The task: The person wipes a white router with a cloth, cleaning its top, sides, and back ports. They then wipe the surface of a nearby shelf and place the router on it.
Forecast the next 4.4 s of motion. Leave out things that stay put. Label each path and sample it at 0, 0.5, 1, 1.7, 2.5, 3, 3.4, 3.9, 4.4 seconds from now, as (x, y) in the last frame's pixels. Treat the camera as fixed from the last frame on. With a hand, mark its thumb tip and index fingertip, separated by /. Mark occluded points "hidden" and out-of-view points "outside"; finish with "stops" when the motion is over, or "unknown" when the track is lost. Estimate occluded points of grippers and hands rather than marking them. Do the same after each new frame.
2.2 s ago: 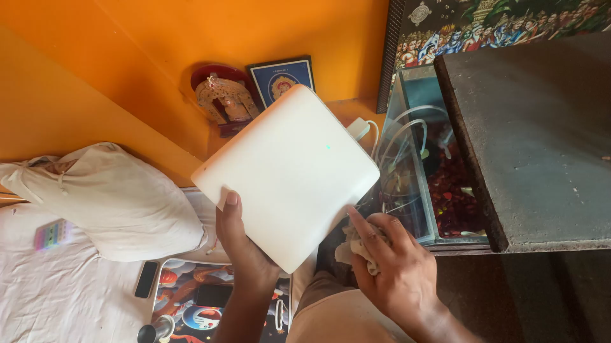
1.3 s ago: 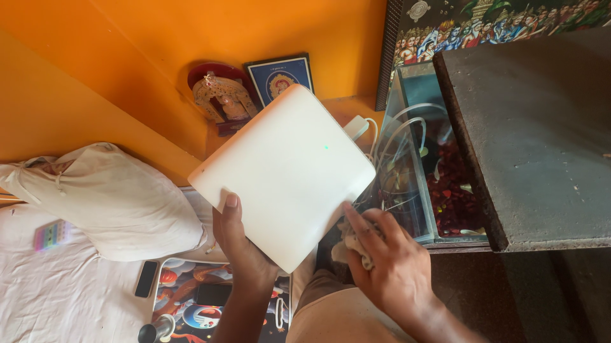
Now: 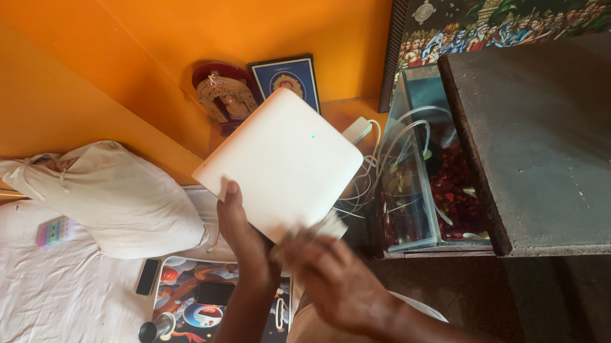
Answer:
white router: (279, 168) (283, 176) (280, 175) (285, 179) (288, 178) (280, 183) (289, 181) (279, 191) (286, 198)
beige cleaning cloth: (313, 236) (343, 182) (350, 172) (338, 244) (284, 284) (380, 184) (317, 231) (380, 209) (334, 198)
left hand: (229, 186)/(242, 175) (238, 192)/(248, 173) (238, 193)/(242, 174) (237, 193)/(256, 180) (247, 190)/(261, 180) (224, 191)/(256, 177) (232, 194)/(249, 176) (221, 203)/(250, 185) (234, 206)/(245, 186)
right hand: (314, 272)/(281, 253) (356, 194)/(366, 165) (349, 204)/(345, 179) (363, 215)/(360, 192) (311, 311)/(287, 294) (398, 203)/(402, 165) (325, 261)/(308, 244) (406, 217)/(393, 184) (340, 223)/(313, 205)

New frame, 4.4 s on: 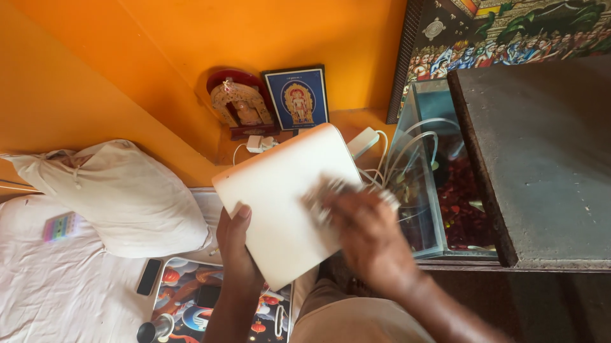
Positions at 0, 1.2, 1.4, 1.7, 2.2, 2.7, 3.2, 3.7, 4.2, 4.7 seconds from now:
white router: (294, 203) (329, 194) (327, 193) (317, 215) (315, 218) (333, 201) (322, 218) (292, 218) (283, 197) (291, 207)
beige cleaning cloth: (342, 205) (296, 205) (297, 218) (419, 164) (342, 169) (278, 233) (398, 188) (304, 192) (288, 256) (395, 224)
left hand: (244, 208)/(255, 190) (297, 227)/(284, 207) (297, 234)/(280, 209) (285, 228)/(279, 212) (311, 231)/(292, 204) (319, 255)/(303, 216) (305, 234)/(289, 211) (299, 239)/(269, 199) (268, 221)/(249, 190) (248, 209)/(259, 181)
right hand: (346, 229)/(321, 211) (326, 217)/(309, 193) (322, 211)/(303, 191) (443, 159)/(432, 133) (342, 187)/(360, 148) (292, 252)/(279, 226) (400, 190)/(396, 178) (314, 209)/(312, 197) (310, 256)/(302, 237) (416, 219)/(409, 206)

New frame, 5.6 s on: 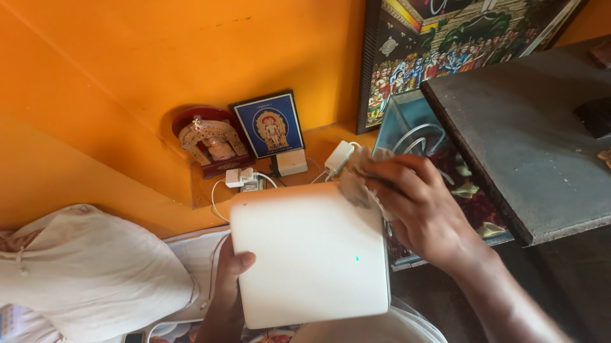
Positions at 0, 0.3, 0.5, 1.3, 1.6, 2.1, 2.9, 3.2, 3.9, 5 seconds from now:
white router: (310, 255) (317, 258) (321, 251) (277, 203) (281, 207) (303, 213) (308, 213) (308, 214) (287, 210) (284, 218)
beige cleaning cloth: (363, 181) (381, 190) (392, 190) (374, 257) (409, 196) (364, 153) (383, 253) (420, 222) (382, 201) (401, 231)
left hand: (252, 253)/(276, 219) (262, 254)/(281, 220) (264, 252)/(283, 213) (225, 218)/(249, 191) (236, 226)/(237, 193) (269, 239)/(258, 198) (281, 239)/(270, 205) (273, 234)/(265, 201) (239, 234)/(241, 202) (226, 233)/(247, 205)
right hand: (381, 201)/(365, 179) (404, 221)/(382, 196) (405, 219)/(390, 200) (403, 264)/(360, 249) (425, 202)/(416, 176) (379, 186)/(363, 149) (401, 240)/(382, 218) (440, 213)/(435, 192) (396, 225)/(375, 203) (406, 214)/(403, 207)

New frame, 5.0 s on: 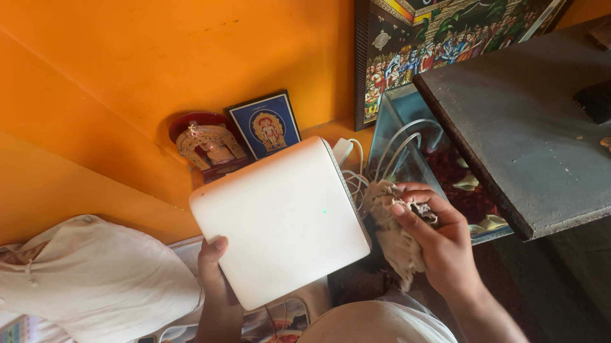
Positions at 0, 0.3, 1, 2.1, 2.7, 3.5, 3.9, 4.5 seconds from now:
white router: (281, 222) (290, 230) (295, 230) (298, 235) (296, 235) (302, 228) (305, 226) (307, 213)
beige cleaning cloth: (396, 229) (400, 174) (385, 186) (378, 170) (403, 192) (394, 196) (347, 205) (331, 287)
left hand: (222, 240)/(244, 210) (237, 249)/(250, 215) (243, 249)/(255, 219) (267, 268)/(251, 222) (268, 264)/(255, 221) (289, 259)/(263, 223) (307, 262)/(274, 214) (310, 254)/(274, 219)
right hand: (400, 212)/(397, 204) (385, 185)/(388, 172) (373, 204)/(366, 191) (373, 191)/(357, 168) (412, 190)/(396, 165) (405, 182)/(404, 164) (358, 197)/(349, 178) (349, 268)/(333, 246)

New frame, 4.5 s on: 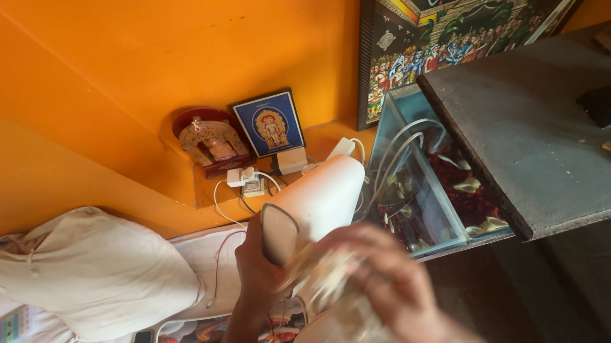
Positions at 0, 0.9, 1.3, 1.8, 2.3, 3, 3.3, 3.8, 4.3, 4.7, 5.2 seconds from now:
white router: (310, 212) (323, 237) (315, 220) (309, 231) (303, 217) (298, 196) (293, 194) (292, 184) (281, 202) (288, 223) (284, 224)
beige cleaning cloth: (334, 286) (311, 215) (318, 302) (331, 188) (309, 277) (274, 302) (378, 208) (289, 247) (366, 243) (351, 255) (351, 266)
left hand: (313, 253)/(277, 217) (314, 288)/(291, 240) (303, 263)/(278, 220) (305, 254)/(275, 218) (293, 243)/(273, 227) (259, 212)/(263, 202) (250, 203)/(264, 187) (262, 207)/(261, 196) (224, 197)/(257, 182) (235, 209)/(268, 203) (230, 225)/(257, 218)
right hand: (353, 268)/(338, 245) (327, 245)/(309, 227) (329, 293)/(311, 276) (337, 200)/(324, 173) (323, 262)/(306, 246) (294, 318)/(275, 307) (395, 201)/(387, 180) (313, 265)/(284, 255) (355, 233)/(377, 178) (339, 248)/(330, 194) (325, 250)/(326, 187)

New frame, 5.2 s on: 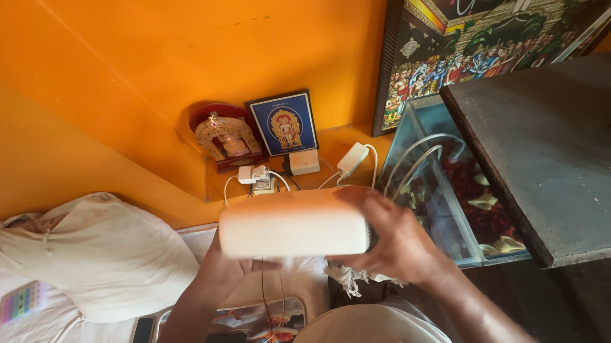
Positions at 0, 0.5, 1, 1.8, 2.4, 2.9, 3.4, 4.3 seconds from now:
white router: (294, 225) (330, 181) (332, 178) (324, 194) (307, 187) (338, 188) (348, 198) (341, 191)
beige cleaning cloth: (358, 276) (367, 253) (410, 269) (374, 171) (417, 231) (392, 235) (405, 240) (374, 184)
left hand: (240, 220)/(267, 215) (284, 207)/(298, 175) (287, 171)/(309, 163) (284, 190)/(303, 178) (255, 195)/(272, 174) (285, 212)/(300, 180) (317, 222)/(305, 157) (351, 225)/(304, 193)
right hand: (333, 256)/(340, 194) (365, 218)/(389, 175) (441, 221)/(414, 224) (390, 207)/(381, 156) (395, 248)/(414, 219) (366, 234)/(398, 179) (375, 235)/(401, 183) (364, 192)/(377, 162)

